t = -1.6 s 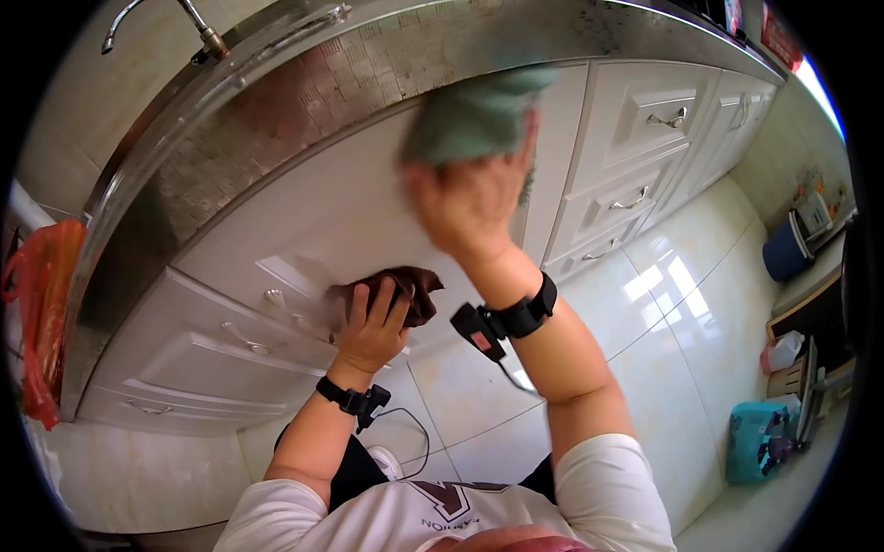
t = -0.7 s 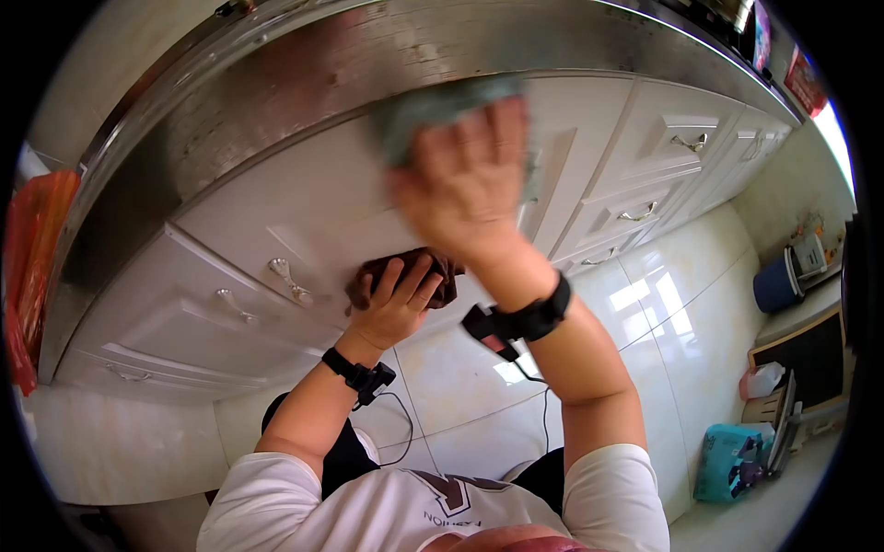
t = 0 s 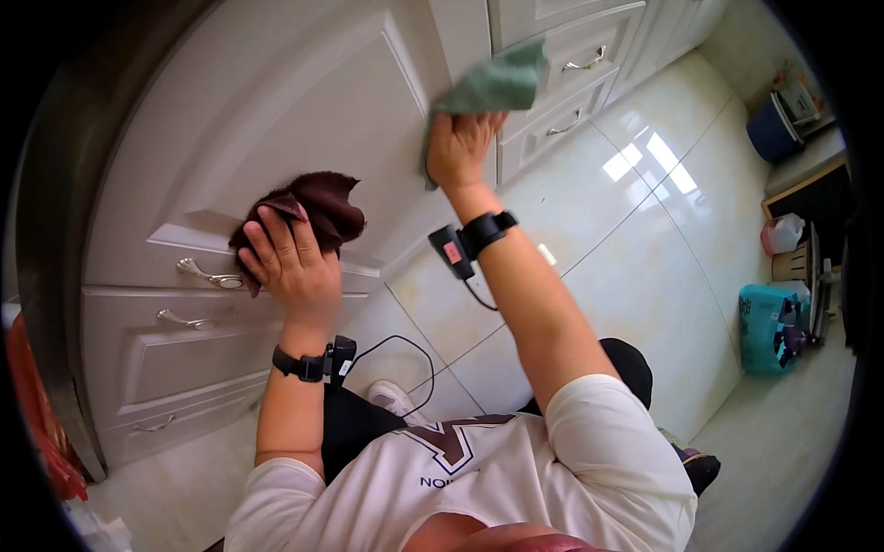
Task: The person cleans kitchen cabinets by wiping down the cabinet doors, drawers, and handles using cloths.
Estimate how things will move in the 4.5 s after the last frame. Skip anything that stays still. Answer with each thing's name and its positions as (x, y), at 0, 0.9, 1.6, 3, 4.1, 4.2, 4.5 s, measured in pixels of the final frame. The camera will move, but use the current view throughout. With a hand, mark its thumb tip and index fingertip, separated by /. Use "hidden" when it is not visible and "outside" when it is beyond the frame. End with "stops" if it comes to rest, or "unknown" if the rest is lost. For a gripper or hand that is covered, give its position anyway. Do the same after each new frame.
green cloth: (486, 91) (451, 191) (450, 176) (437, 237) (387, 209) (389, 210) (385, 233)
dark brown cloth: (307, 218) (329, 211) (334, 211) (330, 217) (341, 273) (338, 277) (337, 305)
left hand: (315, 234)/(296, 201) (334, 224)/(320, 193) (342, 224)/(325, 194) (348, 227)/(340, 199) (353, 242)/(326, 232) (341, 241)/(320, 240) (338, 254)/(321, 241)
right hand: (436, 113)/(464, 83) (471, 169)/(476, 183) (460, 163)/(469, 169) (471, 201)/(446, 197) (404, 179)/(355, 173) (411, 178)/(362, 170) (402, 198)/(362, 190)

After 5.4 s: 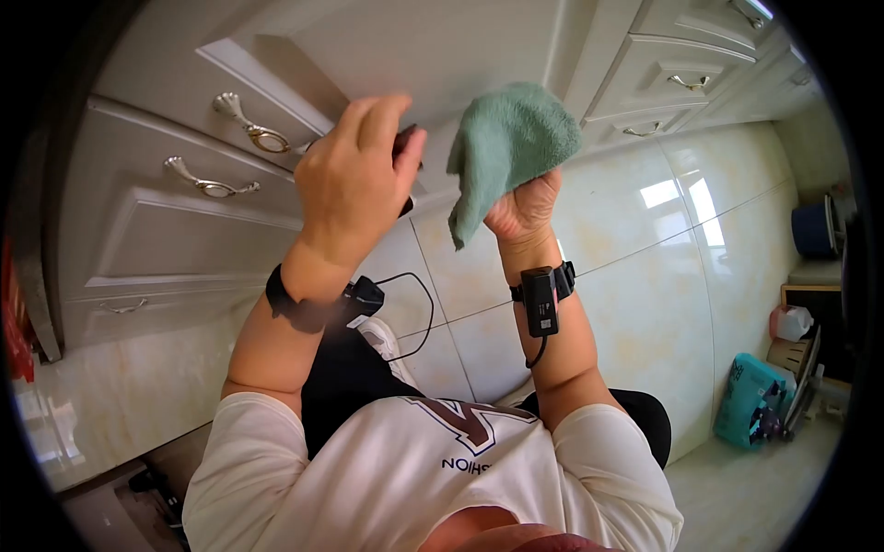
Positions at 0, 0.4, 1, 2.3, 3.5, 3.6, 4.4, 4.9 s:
green cloth: (508, 146) (560, 118) outside (611, 35) (575, 123) (568, 144) (538, 171) outside
dark brown cloth: (403, 159) (431, 202) (237, 119) (269, 145) (283, 140) (286, 139) (284, 128) (327, 190)
left hand: (417, 135)/(402, 124) (462, 188)/(473, 173) (208, 127)/(205, 102) (221, 117)/(220, 100) (231, 108)/(229, 94) (233, 107)/(232, 94) (242, 100)/(239, 89) (364, 228)/(370, 223)
right hand: (546, 131)/(492, 106) (522, 122)/(551, 87) outside (581, 41)/(608, 23) (535, 112)/(566, 103) (540, 129)/(562, 128) (567, 149)/(551, 137) outside

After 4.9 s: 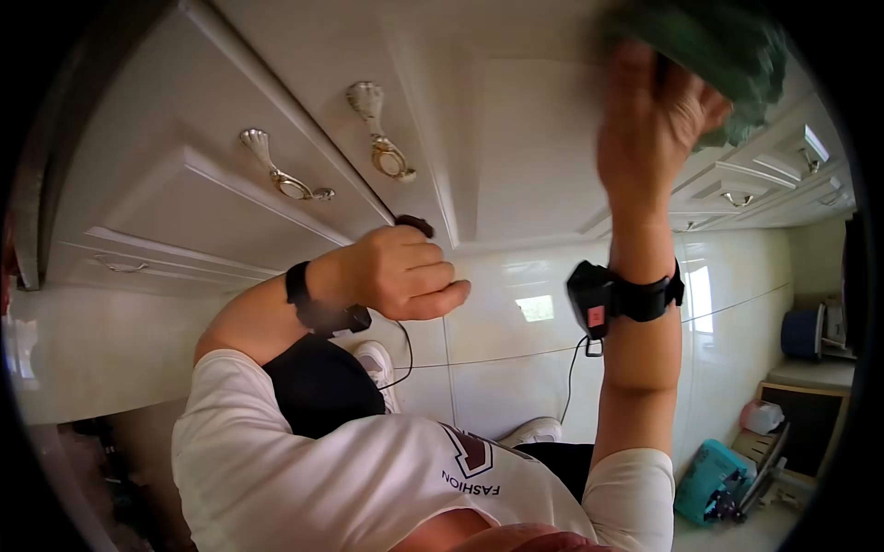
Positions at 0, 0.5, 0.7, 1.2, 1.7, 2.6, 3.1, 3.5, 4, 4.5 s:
green cloth: (704, 58) (539, 13) (298, 113) (382, 149) (566, 149) (566, 240) (655, 175) (744, 175) (736, 179) (732, 168)
dark brown cloth: (413, 226) (399, 220) (398, 240) (396, 279) (395, 307) (401, 307) (417, 308) (523, 336) (825, 360) (840, 363)
left hand: (443, 280)/(457, 280) (436, 275)/(436, 272) (442, 280)/(460, 257) (459, 294)/(472, 286) (440, 297)/(438, 293) (444, 294)/(442, 290) (449, 295)/(454, 289) (553, 304)/(582, 301) (765, 518)/(787, 496) unknown
right hand: (599, 56)/(627, 17) (394, 110)/(398, 52) (289, 203)/(240, 140) (371, 217)/(329, 181) (539, 174)/(581, 147) (589, 225)/(574, 209) (613, 169)/(652, 156) (705, 152)/(728, 146) (705, 171)/(712, 152) (694, 155)/(707, 139)

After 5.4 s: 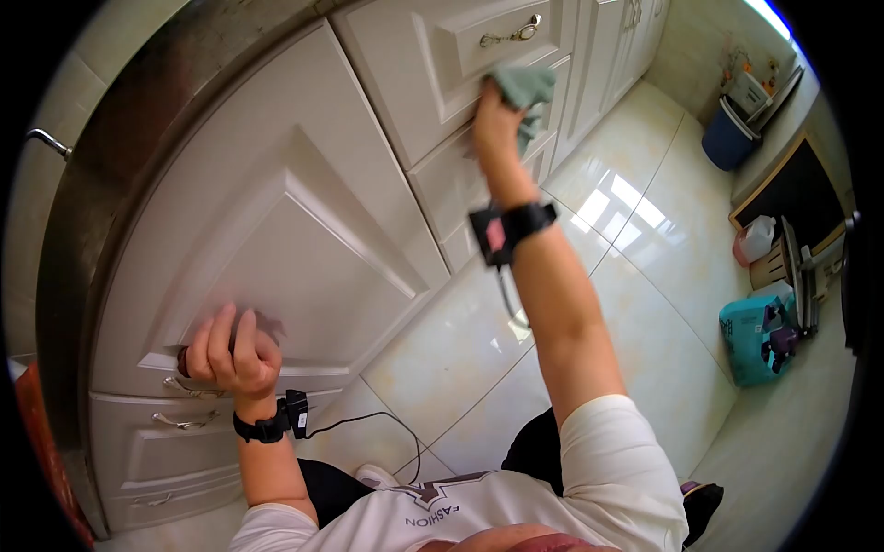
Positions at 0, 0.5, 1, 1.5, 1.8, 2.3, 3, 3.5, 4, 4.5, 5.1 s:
green cloth: (524, 94) (506, 92) (398, 59) (375, 65) (468, 94) (437, 70) (479, 186) (485, 196) (440, 167) (454, 198) (527, 140)
dark brown cloth: (242, 335) (236, 338) (220, 344) (233, 341) (234, 339) (237, 338) (244, 337) (252, 337) (264, 332) (261, 334) (255, 338)
left hand: (238, 326)/(243, 313) (240, 328)/(248, 316) (244, 327)/(251, 317) (245, 327)/(253, 315) (245, 325)/(253, 315) (247, 326)/(254, 314) (250, 324)/(258, 312) (253, 323)/(262, 312) (261, 320)/(272, 308) stops
right hand: (482, 88)/(515, 81) (459, 98)/(481, 81) (352, 127)/(348, 72) (342, 111)/(363, 51) (412, 124)/(430, 90) (384, 123)/(397, 82) (434, 188)/(461, 170) (457, 184)/(475, 174) (408, 197)/(418, 173) (409, 205)/(431, 187) (516, 132)/(536, 133)

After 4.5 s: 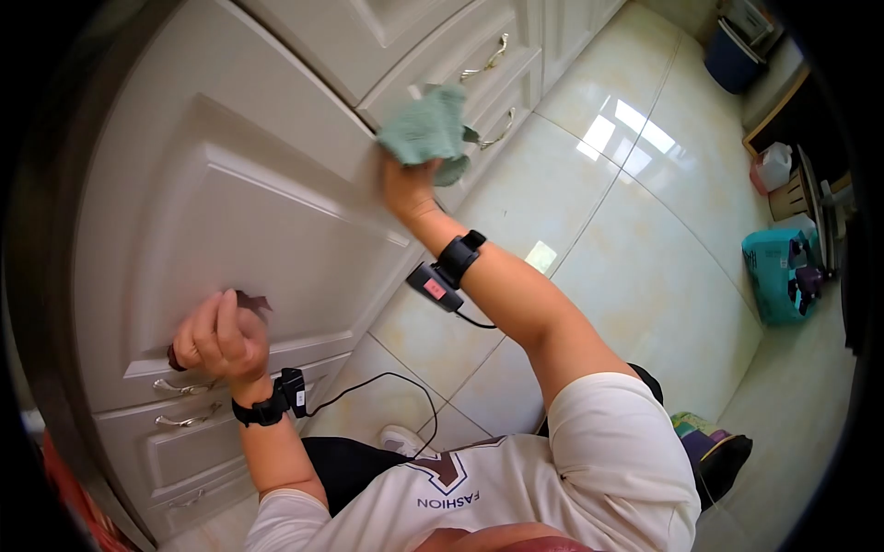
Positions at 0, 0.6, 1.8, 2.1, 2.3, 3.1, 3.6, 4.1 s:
green cloth: (428, 131) (503, 58) (510, 58) (531, 92) (545, 117) (460, 43) (563, 23) (442, 24)
dark brown cloth: (224, 320) (219, 325) (284, 226) (373, 130) (355, 142) (331, 114) (295, 148) (321, 113)
left hand: (222, 307)/(227, 290) (224, 308)/(230, 294) (285, 212)/(304, 191) (355, 105)/(374, 90) (328, 107)/(330, 83) (314, 120)/(332, 98) (305, 135)/(302, 110) (331, 103)/(307, 79)
right hand: (378, 147)/(400, 123) (488, 50)/(512, 50) (481, 58)/(485, 59) (486, 56)/(488, 58) (549, 43)/(536, 61) (409, 48)/(428, 29) (551, 10)/(546, 17) (416, 57)/(424, 11)

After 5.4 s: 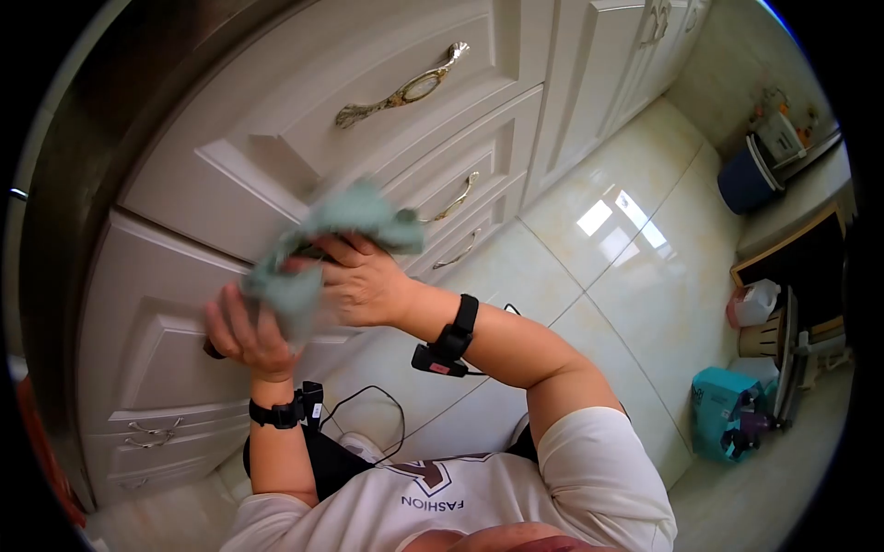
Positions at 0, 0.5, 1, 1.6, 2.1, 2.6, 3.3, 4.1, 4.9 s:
green cloth: (329, 244) (528, 85) (422, 147) (276, 124) outside (444, 150) (428, 152) (450, 125) (529, 172)
dark brown cloth: (228, 341) (232, 342) (230, 344) (241, 340) (246, 342) (239, 336) (190, 232) (244, 296) (253, 298)
left hand: (279, 307)/(264, 293) (280, 313)/(273, 299) (279, 316)/(273, 302) (279, 322)/(279, 306) (279, 332)/(279, 318) (243, 351)/(224, 327) (250, 242)/(177, 216) (259, 304)/(210, 292) (267, 297)/(231, 287)
right hand: (320, 293)/(297, 263) (469, 108)/(482, 85) (386, 185)/(389, 144) (241, 201)/(205, 157) outside (373, 171)/(406, 135) (384, 168)/(431, 122) (405, 144)/(446, 108) (510, 160)/(510, 155)

